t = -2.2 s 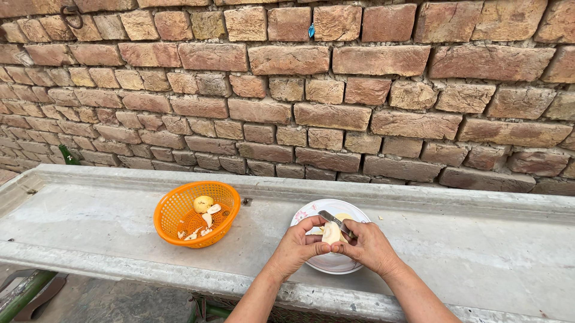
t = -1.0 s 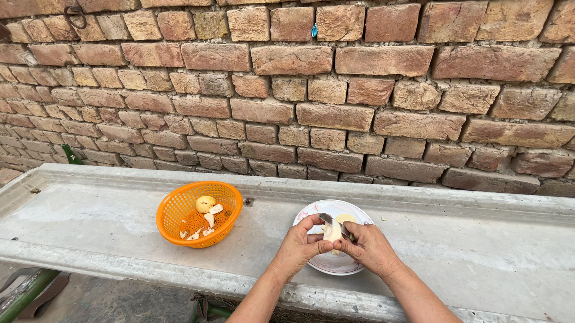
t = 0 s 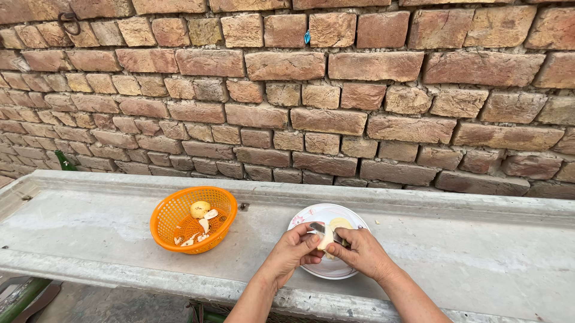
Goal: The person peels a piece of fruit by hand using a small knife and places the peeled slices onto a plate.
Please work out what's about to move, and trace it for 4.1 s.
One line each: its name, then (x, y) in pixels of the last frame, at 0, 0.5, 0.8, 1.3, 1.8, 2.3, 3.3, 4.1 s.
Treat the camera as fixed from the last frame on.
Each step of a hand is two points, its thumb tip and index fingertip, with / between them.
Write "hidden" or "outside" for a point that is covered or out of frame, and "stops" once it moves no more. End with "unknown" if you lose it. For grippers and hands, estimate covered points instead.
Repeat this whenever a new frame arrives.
right hand: (325, 247)/(341, 252) (320, 260)/(339, 252) (320, 258)/(340, 252) (319, 257)/(335, 247) (319, 256)/(334, 249) (319, 255)/(333, 251) (320, 247)/(335, 255) (323, 245)/(341, 258)

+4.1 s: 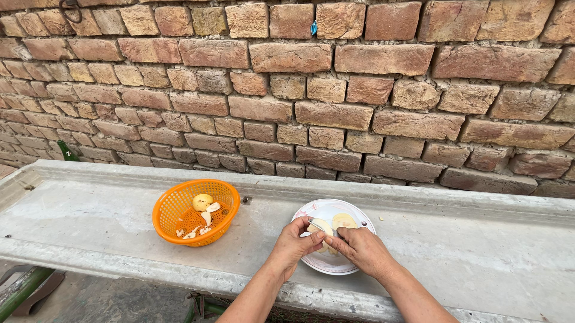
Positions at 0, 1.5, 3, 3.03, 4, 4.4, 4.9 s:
small knife: (333, 232) (336, 232) (342, 225) (342, 225) (341, 220) stops
left hand: (323, 232)/(320, 223) (322, 233)/(318, 224) (320, 231)/(315, 222) (320, 230)/(315, 222) (323, 234)/(320, 226) (325, 237)/(323, 221) (331, 241)/(330, 222)
right hand: (326, 239)/(344, 252) (326, 236)/(343, 251) (343, 235)/(354, 234) (343, 234)/(354, 232) (353, 226)/(346, 212) (351, 227)/(345, 213) (351, 228)/(346, 219)

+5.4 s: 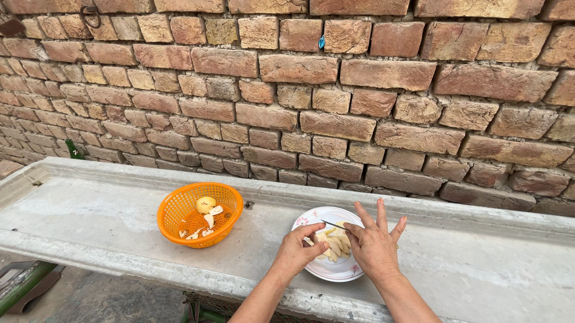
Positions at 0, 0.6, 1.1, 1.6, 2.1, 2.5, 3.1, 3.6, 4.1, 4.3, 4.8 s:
left hand: (328, 246)/(325, 227) (320, 239)/(315, 218) (320, 241)/(314, 219) (322, 249)/(322, 239) (316, 254)/(314, 242) (318, 252)/(315, 239) (317, 241)/(312, 229) (320, 238)/(314, 228) (316, 231)/(315, 221) (315, 227)/(314, 216) (325, 239)/(324, 219)
right hand: (347, 236)/(344, 227) (347, 232)/(343, 222) (348, 229)/(344, 219) (350, 230)/(347, 221) (352, 234)/(349, 224) (353, 234)/(348, 223) (344, 233)/(341, 222) (352, 226)/(355, 216) (337, 238)/(344, 228) (326, 251)/(340, 235) (329, 248)/(343, 241)

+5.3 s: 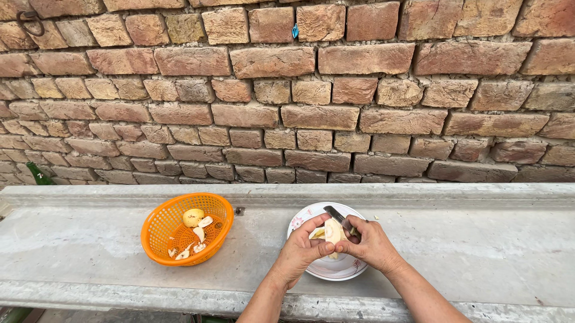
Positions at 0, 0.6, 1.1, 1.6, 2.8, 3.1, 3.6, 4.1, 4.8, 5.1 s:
small knife: (341, 220) (340, 221) (338, 222) (340, 223) (339, 225) (338, 225) (337, 226) stops
left hand: (333, 246)/(329, 216) (334, 247)/(331, 220) (332, 246)/(331, 221) (335, 246)/(331, 222) (334, 245)/(334, 222) (333, 245)/(334, 222) (333, 243)/(333, 220) (334, 241)/(332, 220) (326, 235)/(330, 231) (326, 234)/(331, 230)
right hand: (333, 249)/(348, 238) (333, 256)/(348, 239) (332, 254)/(342, 238) (335, 252)/(343, 240) (333, 251)/(348, 246) (333, 249)/(352, 246) (334, 248)/(349, 248) (334, 245)/(349, 247) (326, 258)/(347, 248) (326, 255)/(346, 248)

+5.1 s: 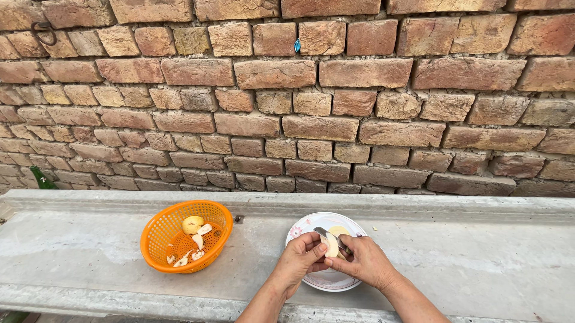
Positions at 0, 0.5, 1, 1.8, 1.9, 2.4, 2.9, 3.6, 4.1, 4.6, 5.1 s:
pale fruit wedge: (330, 246) (330, 245) (330, 245) (331, 244) (331, 244) (330, 243) (328, 241) (325, 239) (321, 238) stops
left hand: (325, 242)/(330, 238) (325, 242)/(330, 240) (325, 242)/(330, 239) (323, 242)/(329, 240) (324, 242)/(329, 240) (323, 240)/(327, 239) (323, 240)/(326, 237) (323, 242)/(320, 232) stops
right hand: (325, 263)/(344, 257) (325, 261)/(341, 256) (325, 259)/(344, 258) (326, 256)/(345, 259) (325, 257)/(345, 259) (325, 255)/(344, 261) (326, 254)/(343, 261) stops

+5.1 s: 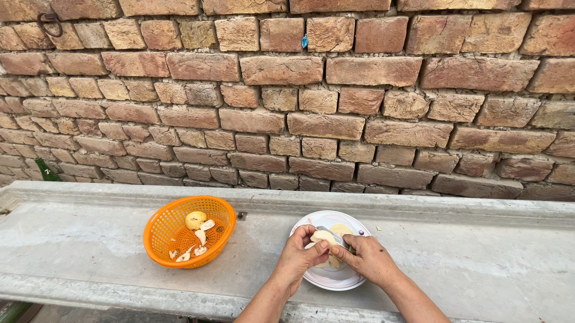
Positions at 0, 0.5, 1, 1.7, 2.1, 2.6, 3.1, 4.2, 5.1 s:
small knife: (340, 239) (345, 239) (344, 250) (344, 250) (344, 248) (346, 248) (345, 245) (341, 246) (341, 248)
right hand: (331, 249)/(346, 259) (346, 244)/(337, 221) (338, 249)/(329, 233) (342, 251)/(327, 229) (341, 254)/(325, 228) (338, 251)/(328, 231) (338, 248)/(336, 237) (340, 251)/(339, 241) (338, 252)/(338, 242)

